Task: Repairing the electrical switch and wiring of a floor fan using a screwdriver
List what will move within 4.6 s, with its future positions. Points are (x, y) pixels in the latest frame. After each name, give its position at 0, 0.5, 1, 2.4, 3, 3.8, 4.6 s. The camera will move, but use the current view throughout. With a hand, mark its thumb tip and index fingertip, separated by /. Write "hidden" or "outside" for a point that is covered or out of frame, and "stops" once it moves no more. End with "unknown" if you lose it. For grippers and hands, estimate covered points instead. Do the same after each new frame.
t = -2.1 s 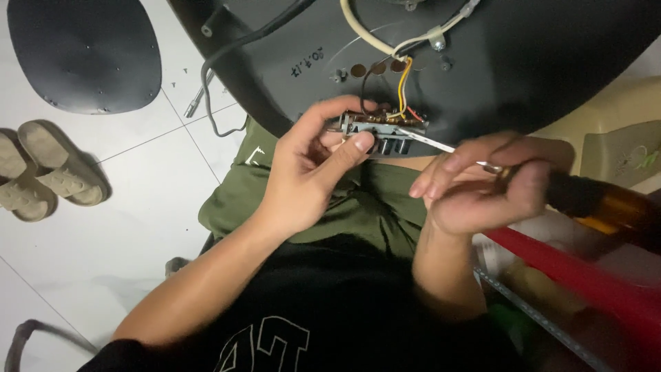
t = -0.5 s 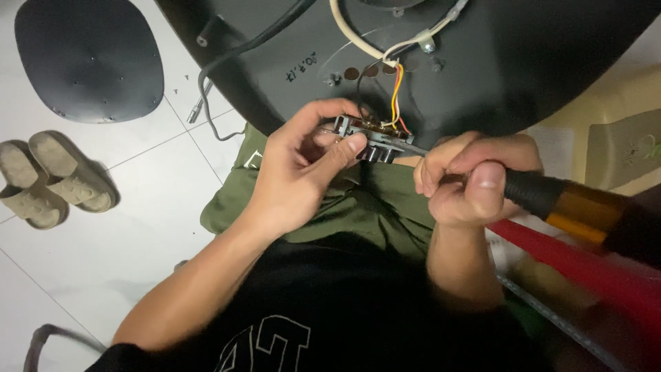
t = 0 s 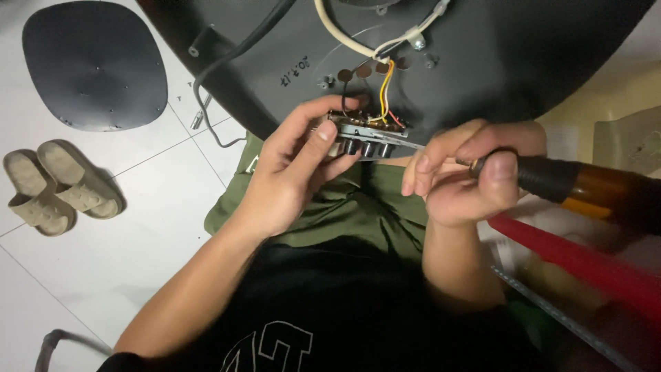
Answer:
push-button fan switch assembly: (368, 135) (375, 137) (375, 144) (356, 137) (355, 139) (337, 130) (343, 151)
screwdriver with amber and black handle: (539, 177) (532, 168) (554, 146) (530, 138) (462, 152) (420, 138) (399, 86)
left hand: (329, 128)/(352, 102) (336, 134)/(354, 104) (345, 143)/(352, 112) (327, 125)/(338, 97) (344, 143)/(344, 111) (345, 139)/(342, 113) (339, 137)/(339, 117)
right hand: (508, 160)/(479, 147) (500, 151)/(469, 140) (498, 119)/(468, 138) (462, 123)/(458, 143) (402, 132)/(401, 153) (365, 128)/(389, 144) (375, 112)/(386, 122)

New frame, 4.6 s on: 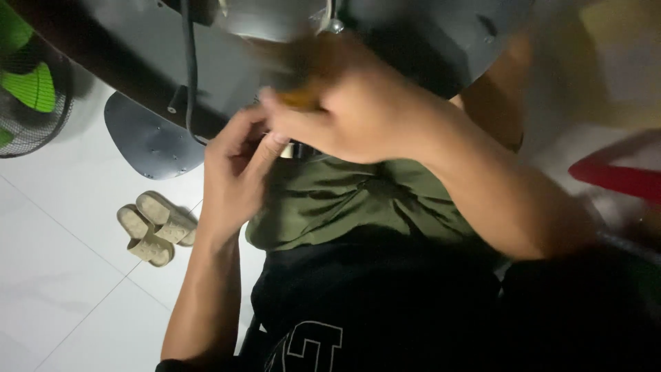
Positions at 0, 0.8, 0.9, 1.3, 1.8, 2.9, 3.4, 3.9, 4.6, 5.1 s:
push-button fan switch assembly: (296, 148) (295, 153) (311, 138) (312, 130) (306, 133) (312, 132) (305, 136) stops
screwdriver with amber and black handle: (289, 77) (278, 91) (362, 62) (416, 62) (482, 137) (413, 162) (401, 163) stops
left hand: (286, 136)/(285, 117) (288, 142)/(286, 129) (292, 141)/(288, 112) (273, 126)/(287, 95) (255, 124)/(282, 96) (249, 131)/(276, 103) (283, 152)/(277, 105) (286, 152)/(273, 113) (286, 148)/(271, 108) (288, 151)/(276, 114)
right hand: (273, 110)/(291, 116) (281, 125)/(298, 127) (309, 86)/(318, 107) (348, 81)/(360, 108) (430, 149)/(419, 163) (363, 161)/(368, 127) (360, 169)/(357, 133) (367, 174)/(356, 132) (363, 172)/(355, 123) (366, 178)/(354, 133)

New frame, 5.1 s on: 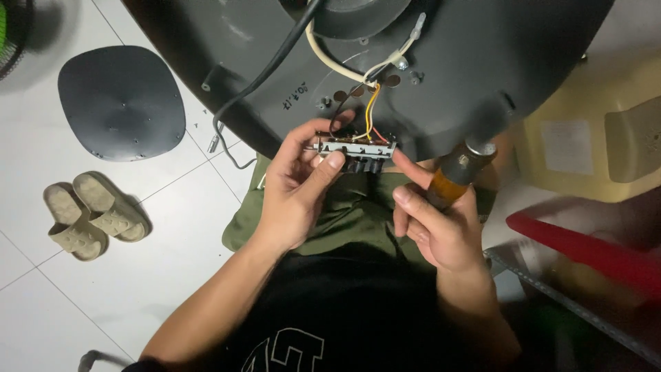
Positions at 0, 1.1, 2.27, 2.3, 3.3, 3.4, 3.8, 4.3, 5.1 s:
screwdriver with amber and black handle: (443, 190) (443, 192) (454, 180) (454, 180) (460, 179) (455, 183) (452, 180) (433, 173) (427, 151)
left hand: (339, 162)/(334, 126) (338, 159)/(334, 123) (339, 153)/(334, 118) (338, 153)/(333, 118) (333, 150)/(329, 114) (334, 150)/(330, 115) (335, 151)/(331, 117) (334, 144)/(336, 112) (330, 188)/(319, 142)
right hand: (403, 198)/(398, 157) (405, 197)/(398, 155) (411, 183)/(403, 144) (410, 183)/(402, 144) (417, 179)/(408, 140) (412, 181)/(405, 142) (409, 180)/(405, 141) (398, 178)/(396, 139) (391, 158)/(395, 127)

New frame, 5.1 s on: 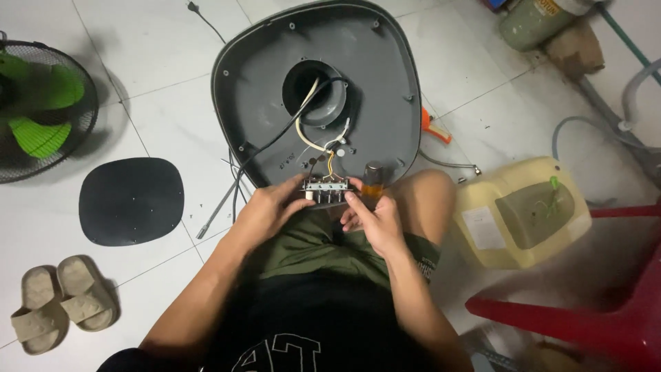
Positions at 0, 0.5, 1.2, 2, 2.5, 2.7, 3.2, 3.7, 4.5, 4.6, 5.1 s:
push-button fan switch assembly: (325, 190) (329, 184) (331, 183) (331, 184) (331, 184) (332, 184) (337, 182) (338, 184) (279, 203) (272, 197) (351, 180)
screwdriver with amber and black handle: (372, 194) (376, 192) (378, 191) (376, 193) (380, 192) (381, 190) (389, 189) (382, 189) (498, 207) (468, 217) hidden
left hand: (311, 204)/(305, 176) (317, 204)/(307, 166) (310, 193)/(310, 169) (323, 196)/(309, 165) (310, 198)/(309, 170) (313, 201)/(310, 165) (323, 197)/(313, 163) (325, 196)/(317, 162) (270, 213)/(258, 197) (264, 209)/(251, 192) (340, 192)/(336, 168)
right hand: (350, 196)/(352, 182) (353, 191)/(357, 175) (353, 188)/(358, 173) (351, 191)/(356, 174) (354, 190)/(359, 176) (355, 191)/(360, 176) (367, 186)/(365, 175) (362, 188)/(361, 178) (484, 206)/(484, 198) (457, 234)/(461, 231) (434, 256)/(433, 261)

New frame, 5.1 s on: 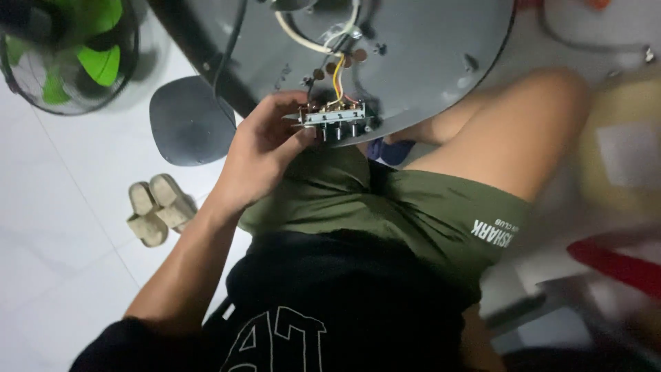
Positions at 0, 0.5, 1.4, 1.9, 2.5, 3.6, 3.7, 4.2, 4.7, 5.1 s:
left hand: (318, 137)/(314, 101) (305, 136)/(316, 115) (307, 153)/(299, 108) (299, 141)/(304, 108) (311, 142)/(290, 95) (311, 142)/(287, 93) (311, 140)/(286, 93) (314, 151)/(288, 90) (308, 147)/(295, 97) (314, 150)/(294, 93)
right hand: (483, 209)/(481, 214) (545, 192)/(545, 204) (352, 145)/(365, 104) (356, 143)/(372, 104) (356, 147)/(371, 102) (357, 149)/(374, 110) (355, 150)/(373, 109) (360, 153)/(377, 107) (368, 153)/(384, 107) (365, 153)/(382, 105)

